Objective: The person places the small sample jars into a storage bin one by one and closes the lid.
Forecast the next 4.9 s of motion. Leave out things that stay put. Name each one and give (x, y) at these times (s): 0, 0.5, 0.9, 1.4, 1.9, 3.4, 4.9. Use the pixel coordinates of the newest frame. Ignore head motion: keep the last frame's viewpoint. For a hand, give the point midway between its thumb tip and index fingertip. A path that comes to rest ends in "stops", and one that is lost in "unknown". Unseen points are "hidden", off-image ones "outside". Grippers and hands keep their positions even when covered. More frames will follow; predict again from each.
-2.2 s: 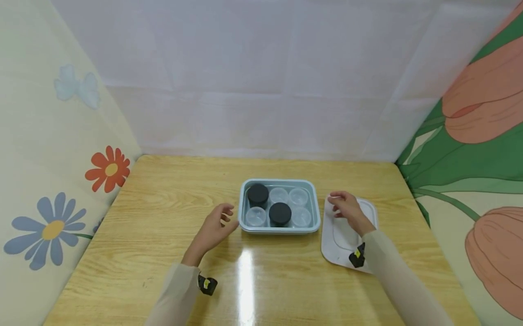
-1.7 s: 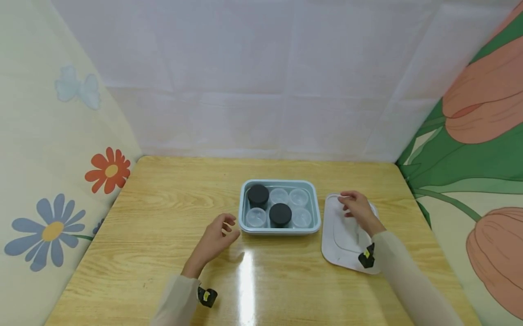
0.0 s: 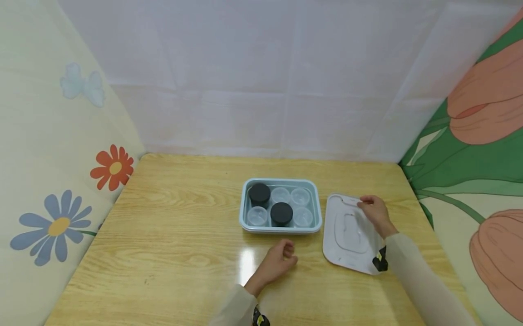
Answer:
left hand: (287, 252) (293, 255) (299, 258) (301, 260) (308, 262) (320, 267) (319, 253)
right hand: (352, 202) (354, 202) (353, 203) (352, 205) (354, 203) (362, 204) (373, 201)

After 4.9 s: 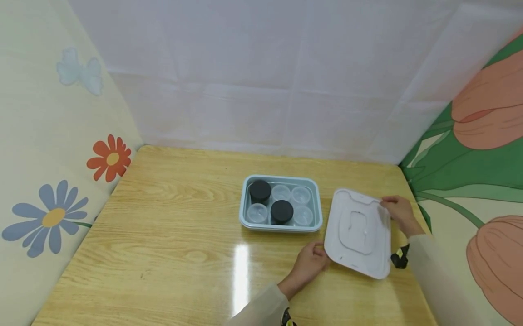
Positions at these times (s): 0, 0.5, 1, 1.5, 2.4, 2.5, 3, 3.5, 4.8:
white plastic bin lid: (358, 232) (361, 227) (356, 223) (341, 216) (313, 209) (309, 209) (300, 206) (296, 205) (294, 196)
left hand: (318, 252) (321, 244) (315, 235) (294, 220) (258, 201) (254, 200) (242, 197) (237, 193) (232, 192)
right hand: (373, 201) (378, 197) (376, 191) (369, 189) (348, 192) (346, 193) (339, 195) (336, 193) (338, 186)

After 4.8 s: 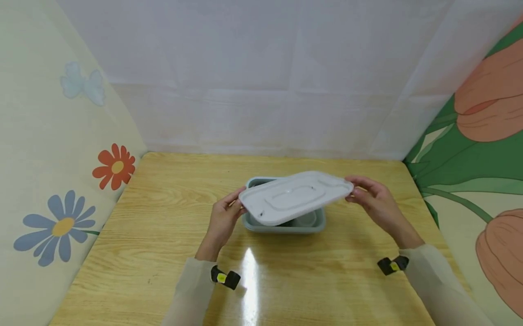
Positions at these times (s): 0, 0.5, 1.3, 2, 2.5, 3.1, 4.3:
white plastic bin lid: (296, 197) (296, 189) (296, 183) (293, 190) (291, 193) (289, 196) (285, 202)
left hand: (234, 195) (235, 196) (240, 202) (240, 208) (239, 211) (240, 214) (238, 216)
right hand: (339, 185) (340, 180) (337, 171) (330, 172) (323, 172) (317, 176) (310, 183)

